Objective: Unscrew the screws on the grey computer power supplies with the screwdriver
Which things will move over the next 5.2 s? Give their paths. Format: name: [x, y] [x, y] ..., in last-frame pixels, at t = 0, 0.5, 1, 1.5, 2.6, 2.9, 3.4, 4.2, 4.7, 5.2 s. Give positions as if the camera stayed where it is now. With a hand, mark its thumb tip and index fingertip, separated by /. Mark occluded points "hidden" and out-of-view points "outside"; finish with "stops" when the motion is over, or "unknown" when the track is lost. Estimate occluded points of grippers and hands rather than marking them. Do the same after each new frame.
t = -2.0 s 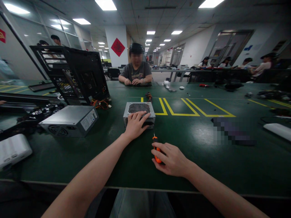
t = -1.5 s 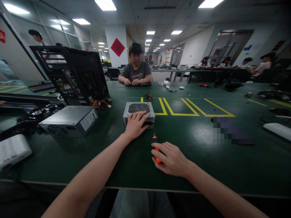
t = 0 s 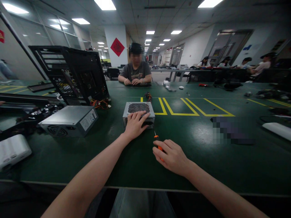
right hand: [156, 153]/[154, 151] [158, 152]/[155, 149] [158, 152]/[155, 150] [160, 150]/[157, 147] [160, 148]/[159, 146] [161, 150]/[157, 145] [159, 149]/[158, 147] [158, 151]/[157, 148] [158, 150]/[158, 149] [159, 150]/[156, 146]

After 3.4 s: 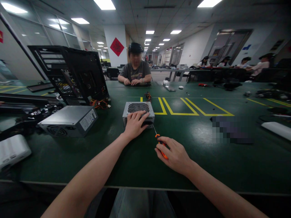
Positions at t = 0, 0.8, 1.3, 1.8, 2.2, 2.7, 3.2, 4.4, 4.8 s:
right hand: [159, 149]/[157, 147] [158, 151]/[156, 148] [157, 150]/[157, 148] [159, 150]/[156, 146] [159, 152]/[155, 147] [157, 153]/[156, 149] [158, 153]/[153, 147] [155, 155]/[154, 149] [157, 154]/[153, 151]

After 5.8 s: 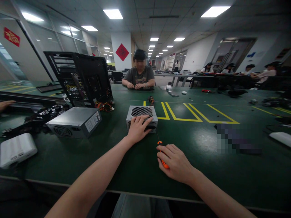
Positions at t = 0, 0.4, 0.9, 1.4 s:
right hand: [160, 159]/[157, 156] [162, 157]/[159, 154] [160, 155]/[161, 147] [160, 155]/[162, 151]

